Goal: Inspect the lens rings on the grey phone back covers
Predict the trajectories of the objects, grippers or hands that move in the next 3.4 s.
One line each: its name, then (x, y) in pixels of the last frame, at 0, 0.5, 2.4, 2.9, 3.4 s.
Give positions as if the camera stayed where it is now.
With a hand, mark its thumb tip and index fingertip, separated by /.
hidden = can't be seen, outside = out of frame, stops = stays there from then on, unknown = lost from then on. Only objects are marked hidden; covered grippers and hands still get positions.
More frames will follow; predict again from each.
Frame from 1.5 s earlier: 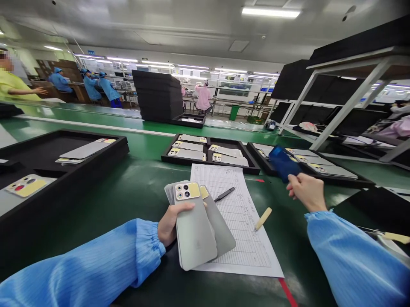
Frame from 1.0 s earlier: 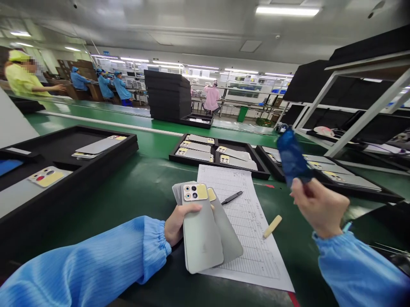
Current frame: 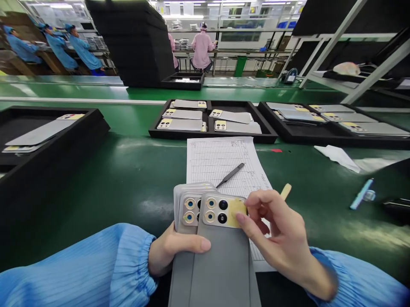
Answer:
grey phone back cover with blue inside: (222, 254) (221, 254) hidden (219, 237) (223, 240)
right hand: (242, 214)/(247, 208) (243, 217)/(247, 217) outside unknown

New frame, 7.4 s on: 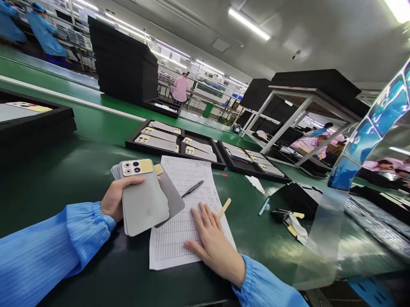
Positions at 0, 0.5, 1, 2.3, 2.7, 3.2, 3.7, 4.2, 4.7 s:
stack of grey phone back covers: (144, 198) (145, 201) (145, 203) (161, 226) (160, 230) stops
printed paper form: (186, 213) (202, 230) (198, 218) (207, 220) stops
light blue pen: (264, 206) (264, 206) (264, 206) (249, 184) (229, 181) (239, 195) (238, 191) stops
black tweezers: (193, 188) (194, 202) (197, 206) (205, 209) stops
flat wooden stick: (224, 208) (223, 196) (220, 190) (216, 182) stops
left hand: (149, 178)/(158, 178) (151, 179)/(158, 176) (151, 180)/(160, 179) (166, 197)/(175, 199) (165, 200)/(174, 202) (166, 201)/(176, 205) stops
right hand: (186, 244)/(192, 210) (212, 223)/(206, 219) (216, 229)/(209, 207) (238, 190)/(243, 192) (232, 175)/(225, 177) (217, 183)/(217, 192) (214, 185)/(213, 191) stops

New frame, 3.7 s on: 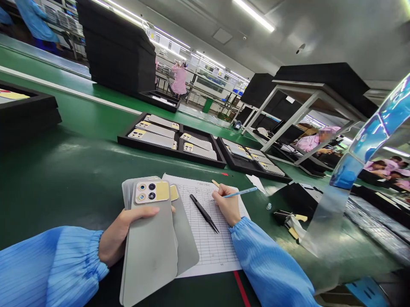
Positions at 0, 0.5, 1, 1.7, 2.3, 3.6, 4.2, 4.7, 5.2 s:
stack of grey phone back covers: (152, 242) (152, 242) (152, 241) (153, 241) (152, 240) (161, 255) (157, 252) (159, 257) (162, 255)
light blue pen: (240, 193) (240, 193) (239, 193) (240, 193) (245, 196) (270, 226) stops
left hand: (161, 205)/(172, 209) (161, 206)/(172, 208) (161, 206)/(172, 208) (162, 205)/(171, 208) (161, 205)/(172, 208) (167, 230)/(179, 227) (167, 226)/(177, 224) (166, 230)/(180, 227) (172, 236)/(184, 215)
right hand: (213, 184)/(213, 190) (213, 185)/(212, 189) (212, 185)/(213, 193) (215, 184)/(214, 189) (222, 181)/(221, 194) (187, 198)/(187, 202) (181, 206)/(177, 206) (179, 209)/(169, 217) (173, 224)/(166, 220)

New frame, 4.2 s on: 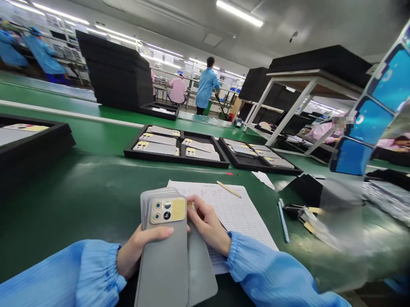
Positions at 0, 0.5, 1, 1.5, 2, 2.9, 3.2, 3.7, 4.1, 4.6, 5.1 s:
stack of grey phone back covers: (168, 253) (170, 257) (172, 255) (172, 254) (172, 255) (177, 256) (168, 252) (169, 255) (175, 253) (177, 256) (177, 256)
left hand: (175, 228)/(185, 226) (174, 232)/(187, 228) (180, 237)/(190, 216) (177, 240)/(191, 222) (173, 241)/(191, 227) (172, 213)/(188, 212) (170, 216)/(184, 215) (173, 226)/(189, 223) (177, 227)/(190, 217) (177, 235)/(194, 219) (171, 221)/(186, 222)
right hand: (187, 208)/(183, 210) (185, 211)/(176, 220) (180, 226)/(174, 223) (179, 233)/(172, 223) (180, 233)/(177, 230) (182, 219)/(175, 215) (199, 199)/(191, 198) (209, 192)/(205, 179) (201, 209)/(190, 204) (187, 230)/(185, 232) (192, 214)/(191, 223)

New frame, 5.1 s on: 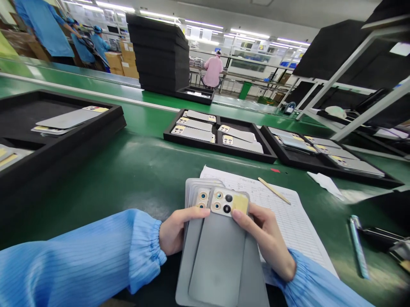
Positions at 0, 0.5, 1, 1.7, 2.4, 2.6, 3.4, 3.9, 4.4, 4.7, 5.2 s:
stack of grey phone back covers: (215, 249) (203, 240) (203, 243) (211, 247) (211, 249) (211, 249) (211, 254) (215, 259) (214, 263) stops
left hand: (209, 211)/(224, 215) (202, 219)/(223, 213) (200, 223)/(228, 224) (212, 225)/(226, 209) (213, 224)/(226, 209) (214, 222)/(225, 205) (218, 239)/(231, 215) (226, 244)/(233, 214) (227, 248)/(238, 232) (227, 248)/(238, 224) (227, 248)/(236, 219)
right hand: (234, 210)/(230, 219) (264, 189)/(255, 174) (251, 193)/(253, 170) (233, 212)/(224, 203) (230, 215)/(223, 205) (231, 213)/(222, 203) (239, 205)/(226, 194) (234, 229)/(226, 211) (232, 218)/(224, 217) (231, 221)/(225, 220) (235, 219)/(230, 225)

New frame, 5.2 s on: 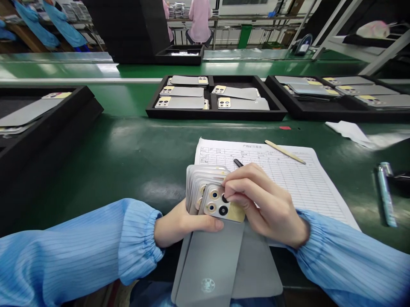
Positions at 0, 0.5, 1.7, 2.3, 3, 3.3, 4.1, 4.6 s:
left hand: (227, 224)/(236, 191) (228, 226)/(240, 193) (227, 228)/(237, 205) (227, 226)/(239, 190) (228, 224)/(241, 189) (228, 225)/(240, 188) (227, 224)/(236, 185) (230, 219)/(231, 178)
right hand: (234, 193)/(227, 201) (237, 203)/(236, 197) (237, 202)/(234, 196) (252, 196)/(283, 191) (241, 200)/(253, 194) (232, 199)/(243, 189) (239, 182)/(234, 171) (226, 205)/(215, 167)

